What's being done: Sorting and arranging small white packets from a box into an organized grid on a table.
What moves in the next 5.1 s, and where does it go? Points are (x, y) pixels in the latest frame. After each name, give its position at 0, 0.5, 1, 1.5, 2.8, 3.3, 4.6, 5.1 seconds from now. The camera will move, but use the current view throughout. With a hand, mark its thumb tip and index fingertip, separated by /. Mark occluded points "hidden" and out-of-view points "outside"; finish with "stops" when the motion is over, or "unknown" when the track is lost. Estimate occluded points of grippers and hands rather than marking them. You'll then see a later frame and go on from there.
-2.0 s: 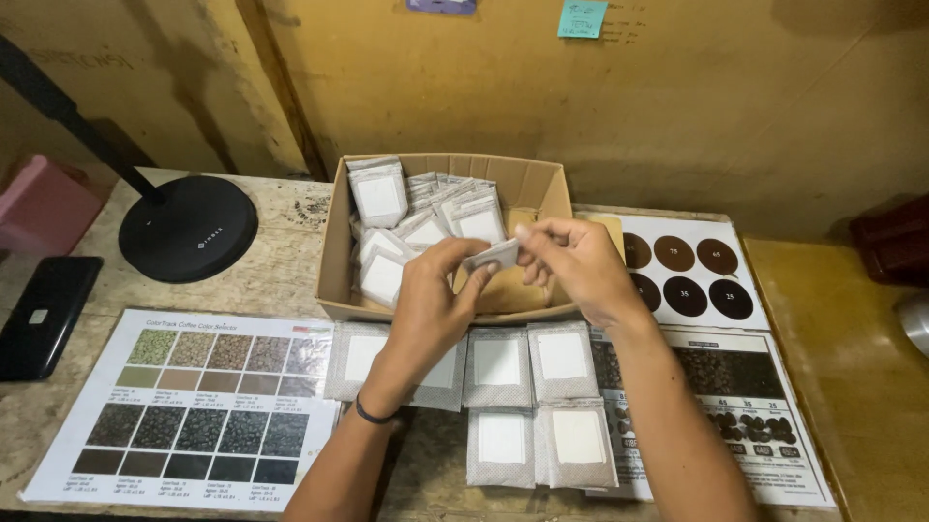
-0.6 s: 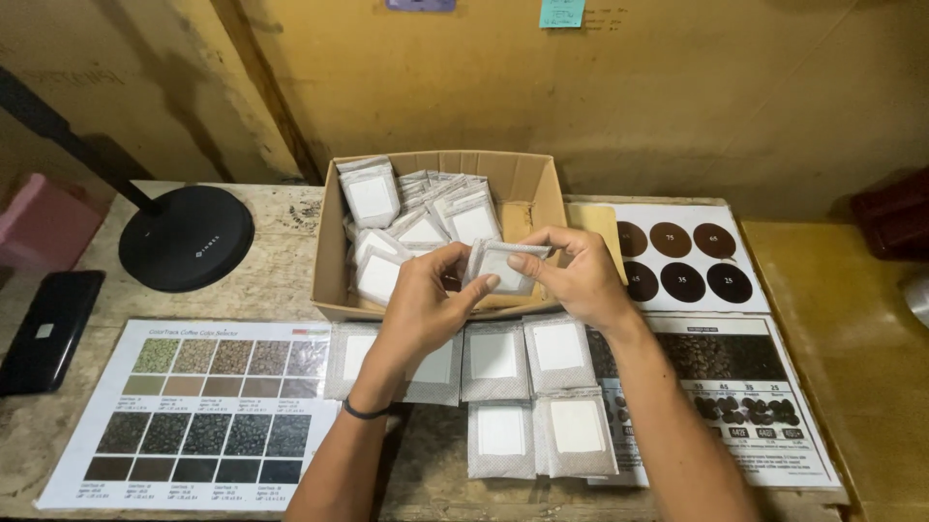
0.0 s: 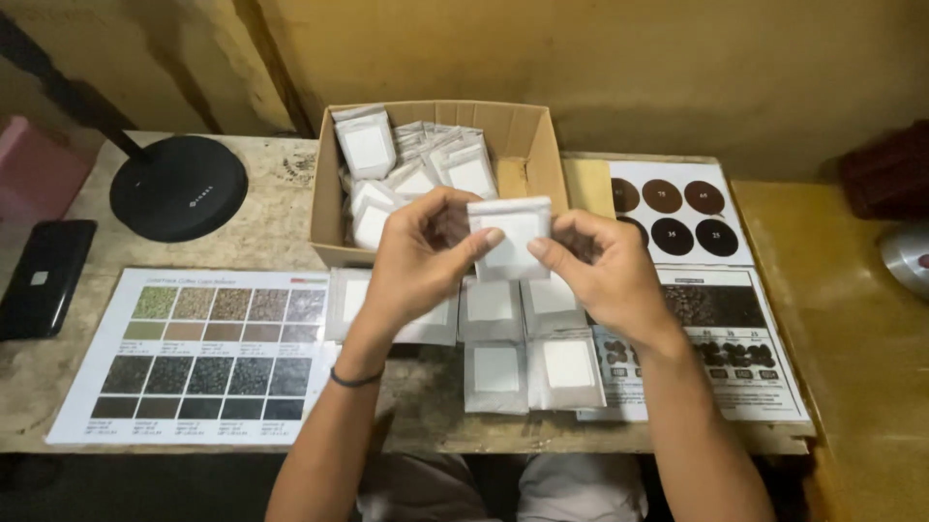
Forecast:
small white packet: (509, 238) (490, 369) (498, 377) stops
small white packet: (366, 144) (366, 144) (366, 144) (366, 144) (366, 144) (362, 144) (485, 198) (488, 189)
left hand: (498, 237)/(485, 209) (471, 376)/(448, 354) (484, 384)/(465, 369) (477, 375)/(463, 366) (400, 223)/(381, 198) (410, 213)/(386, 202) (464, 189)/(455, 170) (478, 192)/(470, 183)
right hand: (529, 244)/(535, 250) (517, 383)/(521, 369) (515, 389)/(510, 374) (504, 393)/(502, 384) (447, 202)/(439, 190) (374, 155)/(390, 146) (502, 176)/(500, 165) (498, 198)/(500, 196)

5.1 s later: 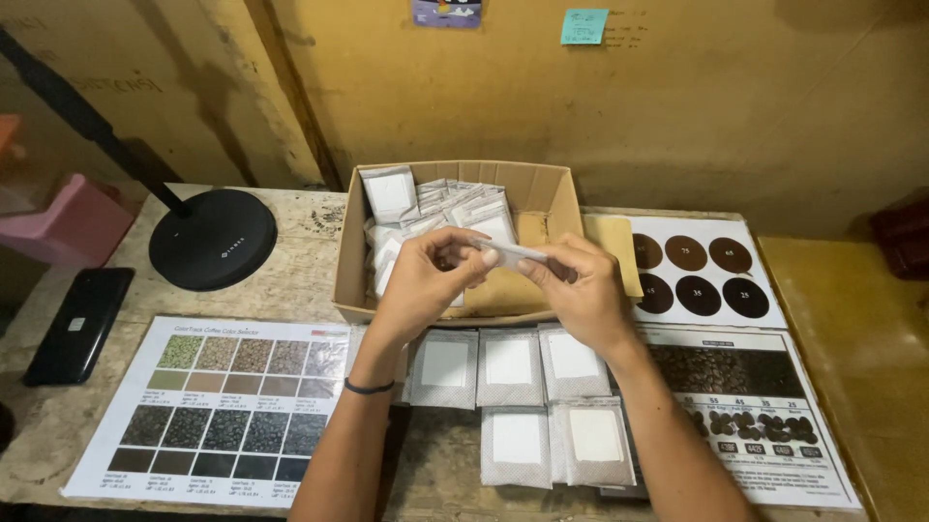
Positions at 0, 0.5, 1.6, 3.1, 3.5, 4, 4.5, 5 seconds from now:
small white packet: (509, 254) (511, 266) (513, 259) (446, 438) (451, 436) (455, 437) (461, 446) (450, 443)
left hand: (500, 257)/(491, 246) (491, 254)/(493, 251) (494, 269)/(489, 265) (414, 454)/(404, 438) (420, 451)/(411, 448) (443, 467)/(440, 445) (459, 454)/(442, 459) (428, 253)/(410, 237)
right hand: (519, 263)/(521, 260) (531, 259)/(532, 257) (515, 283)/(526, 273) (507, 456)/(505, 445) (513, 461)/(514, 458) (505, 456)/(498, 455) (494, 461)/(507, 459) (478, 303)/(472, 279)

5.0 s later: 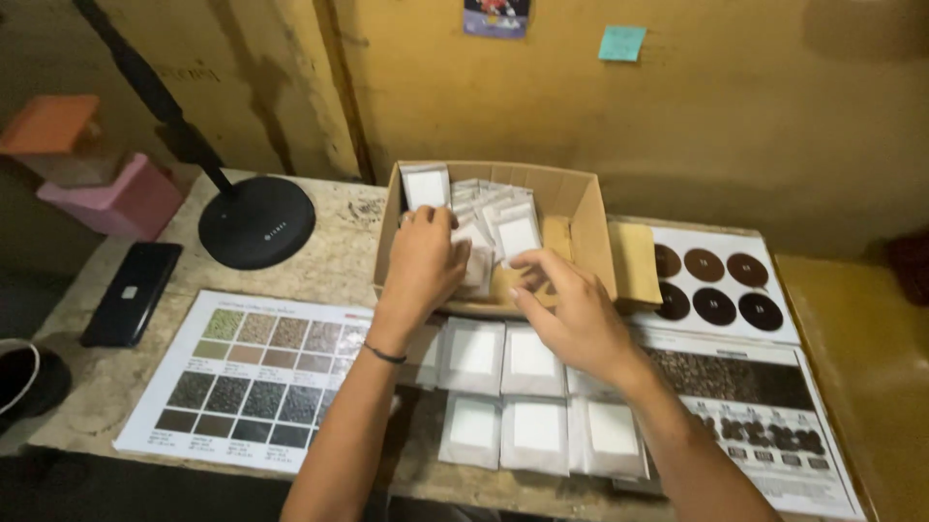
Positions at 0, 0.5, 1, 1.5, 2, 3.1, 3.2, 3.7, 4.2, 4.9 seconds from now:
small white packet: (425, 187) (428, 188) (448, 187) (539, 226) (540, 242) (554, 256) (555, 255) (552, 255) (554, 263) (572, 303)
left hand: (466, 245)/(451, 230) (475, 271)/(450, 242) (469, 253)/(448, 237) (510, 223)/(500, 203) (513, 233)/(515, 205) (546, 280)/(538, 257) (547, 281)/(536, 255) (548, 267)/(531, 224) (547, 262)/(546, 255) (576, 296)/(557, 295)
right hand: (516, 293)/(512, 270) (451, 206)/(460, 190) (457, 201)/(469, 197) (562, 234)/(555, 222) (559, 253)/(556, 228) (570, 259)/(575, 239) (573, 255)/(588, 220) (566, 273)/(562, 256) (563, 268)/(565, 255) (578, 320)/(574, 292)

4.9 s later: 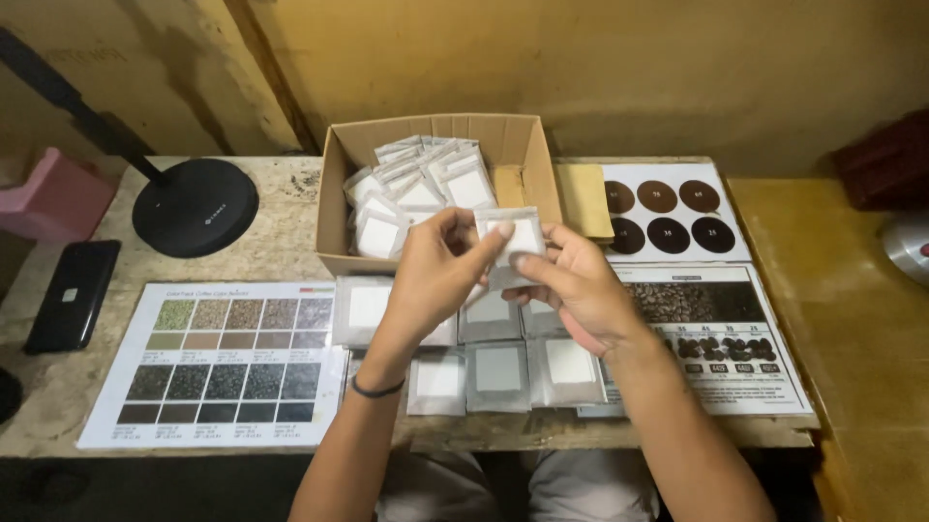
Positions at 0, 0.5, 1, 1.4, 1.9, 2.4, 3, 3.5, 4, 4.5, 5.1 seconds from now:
small white packet: (509, 244) (496, 338) (495, 375) stops
small white packet: (379, 235) (379, 235) (379, 235) (379, 235) (379, 235) (379, 235) (379, 235) (379, 235) (377, 235) (440, 209) (469, 250)
left hand: (507, 234)/(492, 237) (487, 353)/(466, 321) (482, 388)/(461, 382) (492, 397)/(475, 385) (501, 421)/(479, 389) (521, 421)/(503, 390) (467, 329)/(447, 313) (382, 239)/(373, 251) (387, 236)/(378, 263) (411, 213)/(386, 170) (449, 227)/(433, 207)
right hand: (510, 257)/(509, 232) (513, 342)/(526, 299) (535, 376)/(534, 368) (531, 411)/(524, 392) (543, 423)/(546, 381) (550, 419)/(556, 383) (500, 339)/(507, 330) (405, 216)/(397, 207) (395, 238)/(393, 229) (448, 212)/(446, 192) (487, 276)/(490, 231)

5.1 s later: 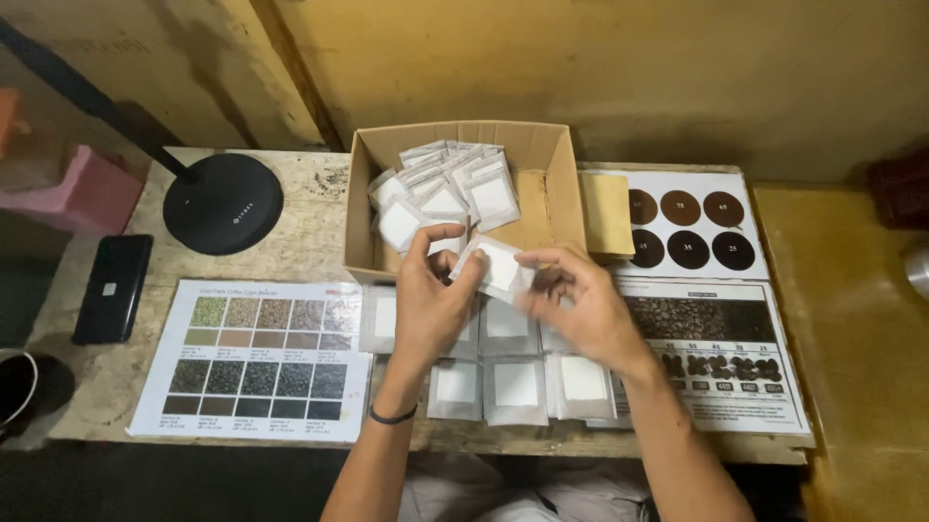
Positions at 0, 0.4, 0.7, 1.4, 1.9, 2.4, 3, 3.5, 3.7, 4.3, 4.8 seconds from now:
small white packet: (495, 268) (540, 292) (539, 308) (529, 324) (519, 369) (515, 391) stops
left hand: (481, 257)/(465, 233) (526, 284)/(527, 280) (525, 306)/(527, 295) (509, 316)/(503, 295) (503, 380)/(479, 337) (506, 396)/(484, 381) (508, 391)/(494, 390) (519, 425)/(509, 401) (524, 427)/(519, 400) (519, 429)/(528, 398) (521, 348)/(501, 360)
right hand: (516, 306)/(519, 259) (554, 309)/(551, 298) (557, 323)/(563, 309) (546, 347)/(548, 342) (550, 387)/(547, 371) (547, 398)/(542, 388) (534, 422)/(534, 403) (532, 419)/(537, 405) (542, 420)/(547, 396) (569, 426)/(575, 393) (537, 356)/(550, 362)

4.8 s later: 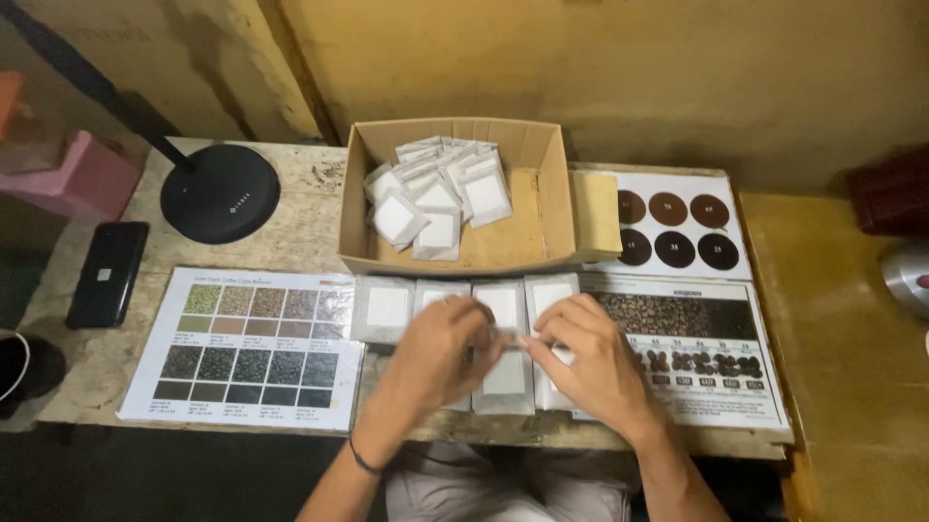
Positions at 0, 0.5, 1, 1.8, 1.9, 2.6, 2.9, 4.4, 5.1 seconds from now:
small white packet: (485, 194) (479, 190) (481, 197) (484, 228) (480, 227) (494, 245) (494, 251) (433, 373) (438, 382)
left hand: (508, 336)/(489, 347) (468, 252)/(453, 240) (473, 249)/(452, 238) (481, 232)/(475, 210) (480, 231)/(474, 216) (484, 228)/(493, 231) (482, 231)/(490, 229) (428, 372)/(423, 356) (432, 385)/(413, 368)
right hand: (523, 346)/(536, 351) (492, 217)/(494, 206) (487, 219)/(483, 168) (482, 225)/(480, 205) (482, 223)/(483, 203) (510, 241)/(514, 231) (505, 241)/(513, 245) (462, 372)/(468, 356) (473, 371)/(471, 362)

